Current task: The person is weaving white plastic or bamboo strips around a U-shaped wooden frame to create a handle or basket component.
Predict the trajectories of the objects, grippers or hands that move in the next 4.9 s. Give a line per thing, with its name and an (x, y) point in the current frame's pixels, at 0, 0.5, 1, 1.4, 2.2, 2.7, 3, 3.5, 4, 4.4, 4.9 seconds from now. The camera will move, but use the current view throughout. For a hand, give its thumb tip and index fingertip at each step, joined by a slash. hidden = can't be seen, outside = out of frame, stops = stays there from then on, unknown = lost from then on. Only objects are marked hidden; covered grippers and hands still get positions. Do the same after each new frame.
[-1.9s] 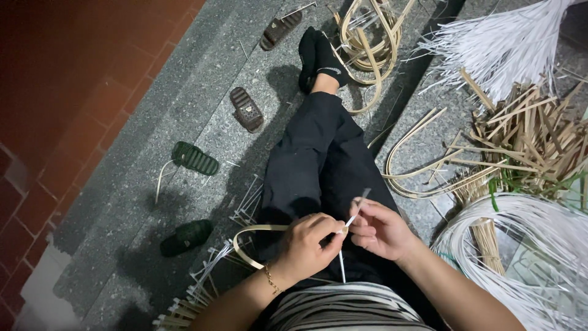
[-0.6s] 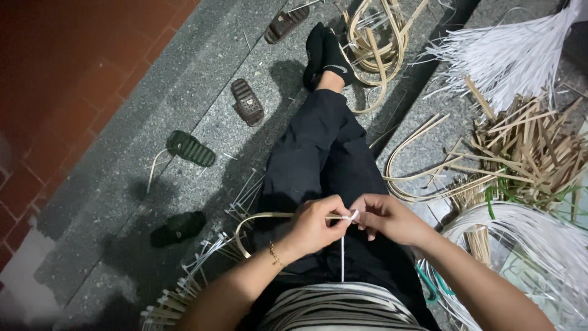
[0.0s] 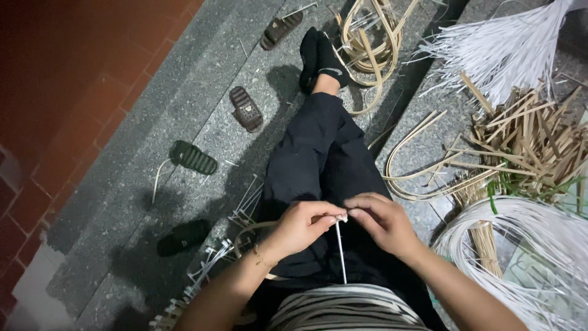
U-shaped bamboo frame with white-wrapped crossbar: (276, 234) (275, 236) (274, 248) (273, 241) (274, 240) (277, 237) (301, 246) (330, 206) (305, 173) (309, 178) (359, 213)
short white binding strip: (343, 218) (341, 228) (330, 218) (325, 209) (325, 211) (323, 223) (323, 211) (306, 158) (369, 225) (372, 224) hidden
teal-handled scissors: (440, 266) (440, 266) (440, 266) (440, 266) (440, 266) (440, 266) (440, 266) (442, 262) (474, 302) (445, 279) (433, 257)
left hand: (334, 221)/(341, 215) (330, 220)/(344, 215) (318, 212)/(327, 207) (317, 212)/(325, 204) (317, 212)/(324, 207) (323, 215)/(319, 213) (327, 205)/(325, 202) (302, 166)/(307, 152) (361, 242)/(355, 235) (366, 246)/(364, 241) (298, 157)/(306, 141)
right hand: (351, 223)/(344, 214) (341, 229)/(344, 228) (337, 236)/(339, 233) (330, 217)/(325, 214) (328, 215)/(331, 220) (323, 221)/(325, 217) (396, 216)/(395, 212) (459, 280)/(452, 249) (456, 297)/(442, 254) (436, 302)/(429, 259) (437, 265)/(440, 244)

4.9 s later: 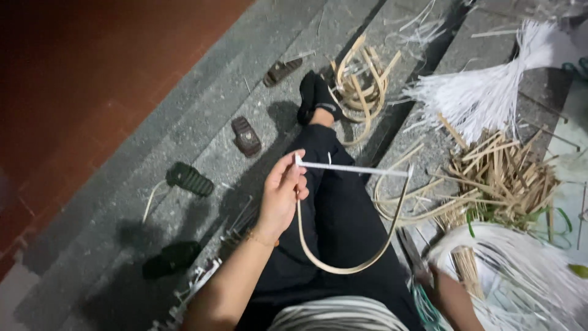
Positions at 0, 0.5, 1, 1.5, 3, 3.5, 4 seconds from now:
U-shaped bamboo frame with white-wrapped crossbar: (349, 221) (339, 216) (197, 210) (241, 222) hidden hidden hidden
teal-handled scissors: (419, 276) (434, 280) stops
U-shaped bamboo strip: hidden hidden (397, 196) (433, 189) hidden hidden hidden
left hand: (295, 167)/(302, 153) (298, 189)/(295, 171) (176, 233)/(161, 219) (237, 244)/(220, 237) (301, 200)/(301, 194) unknown
right hand: (423, 285)/(426, 265) (384, 210)/(371, 223) (392, 206)/(391, 193) (443, 201)/(449, 202) (534, 143)/(532, 144) (478, 141)/(489, 148) (518, 139)/(521, 135)

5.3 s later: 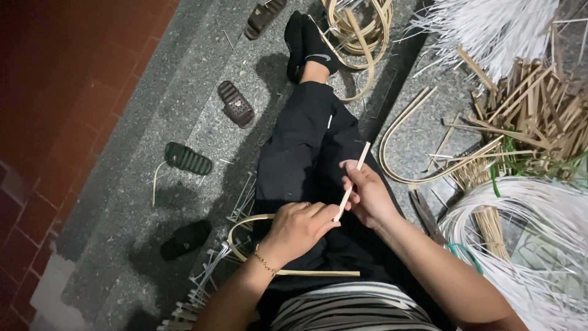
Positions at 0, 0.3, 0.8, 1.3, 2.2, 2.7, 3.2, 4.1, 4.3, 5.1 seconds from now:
U-shaped bamboo strip: (266, 246) (275, 261) hidden hidden hidden (284, 216) (253, 233) (256, 224) (257, 222) (266, 210)
short flat bamboo stick: (353, 181) (348, 182) (314, 32) hidden hidden hidden hidden hidden hidden hidden
short bamboo crossbar stick: hidden hidden hidden hidden (524, 127) (468, 123) (359, 207) (327, 223) (326, 222) (330, 226)
left hand: (339, 226)/(336, 212) (319, 218)/(315, 212) (271, 208)/(268, 200) (257, 218)/(250, 207) (255, 207)/(250, 199) (304, 173)/(303, 157) (308, 194)/(313, 181) (324, 196)/(326, 193) (326, 199)/(328, 194) (324, 193)/(324, 188)
right hand: (352, 163)/(344, 167) (355, 168)/(343, 167) (401, 116)/(399, 95) (492, 118)/(502, 119) (523, 121)/(532, 113) (466, 125)/(456, 121) (358, 207)/(350, 213) (324, 235)/(326, 239) (323, 235)/(322, 238) (468, 216)/(473, 213)

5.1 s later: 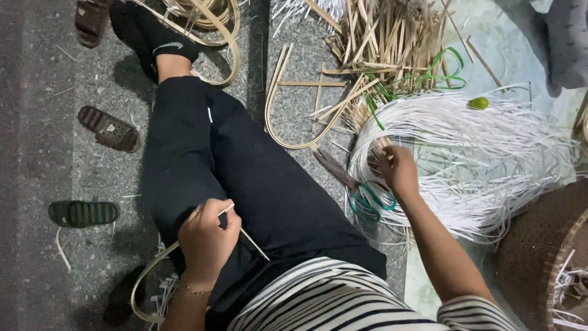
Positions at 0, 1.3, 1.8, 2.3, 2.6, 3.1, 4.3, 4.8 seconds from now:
U-shaped bamboo strip: (170, 262) (158, 279) (161, 275) (158, 272) (154, 268) (160, 271) stops
short bamboo crossbar stick: (250, 239) (243, 245) (241, 251) (237, 249) (234, 243) (241, 245) stops
long white binding strip: hidden (248, 148) (232, 186) (235, 189) (224, 159) (227, 181) (233, 188) (225, 168)
left hand: (230, 209)/(227, 204) (226, 213)/(221, 210) (226, 220)/(221, 217) (225, 217)/(221, 215) (218, 208)/(213, 206) (229, 210)/(226, 206) (231, 213)/(227, 204) (230, 216)/(224, 207)
right hand: (382, 156)/(385, 151) outside (277, 148)/(273, 143) unknown

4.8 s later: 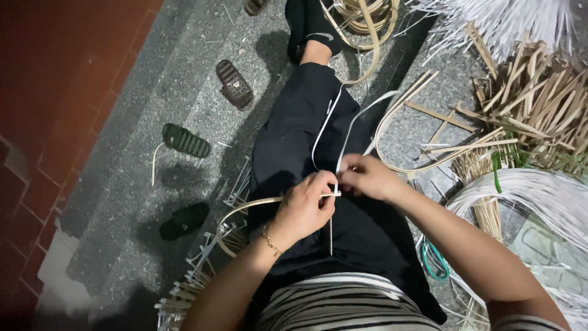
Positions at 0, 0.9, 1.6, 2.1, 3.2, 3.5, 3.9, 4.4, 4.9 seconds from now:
U-shaped bamboo strip: (262, 211) (260, 211) (265, 209) (259, 212) (263, 220) (260, 216) (260, 221) (256, 226) (257, 231)
short bamboo crossbar stick: (332, 228) (331, 228) (335, 227) (329, 228) (335, 231) (334, 226) (335, 232) (326, 215) (330, 224)
long white binding strip: (342, 156) (354, 169) (338, 161) (349, 162) (287, 178) (280, 172) (280, 179) (272, 172) (244, 156)
left hand: (333, 198)/(332, 188) (337, 195)/(332, 195) (343, 205)/(340, 196) (332, 192)/(330, 191) (332, 207)/(336, 201) (330, 199)/(331, 198) (331, 207)/(334, 201) (319, 187)/(319, 184) (319, 191)/(324, 188)
right hand: (341, 180)/(341, 181) (355, 201)/(361, 193) (336, 198)/(337, 197) (339, 219)/(338, 216) (337, 205)/(336, 210) (342, 216)/(348, 217) (330, 203)/(333, 211) (336, 206)/(341, 194) (324, 204)/(323, 193)

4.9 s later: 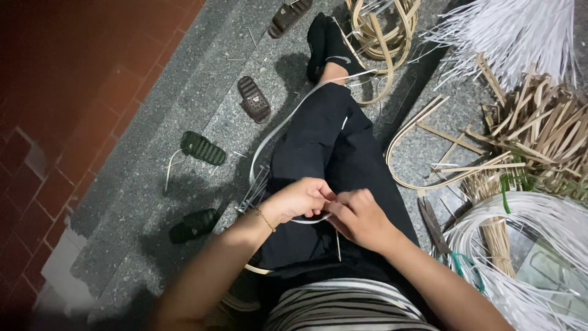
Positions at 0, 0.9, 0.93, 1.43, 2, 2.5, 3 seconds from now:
U-shaped bamboo strip: (265, 239) (267, 225) (268, 223) (270, 228) (269, 221) (275, 227) (289, 244)
short bamboo crossbar stick: (337, 237) (337, 231) (339, 230) (343, 235) (337, 228) (345, 233) (340, 211)
long white binding strip: (257, 165) (401, 191) (402, 190) (384, 155) (350, 249) (356, 202) (370, 154)
left hand: (328, 203)/(333, 201) (341, 202)/(334, 197) (342, 203)/(333, 197) (336, 204)/(336, 200) (331, 202)/(328, 197) (339, 207)/(338, 201) (318, 175)/(319, 176)
right hand: (332, 216)/(332, 205) (396, 210)/(391, 226) (382, 202)/(377, 220) (338, 190)/(340, 195) (351, 239)/(351, 236) (382, 165)/(378, 170) (444, 219)/(430, 203)

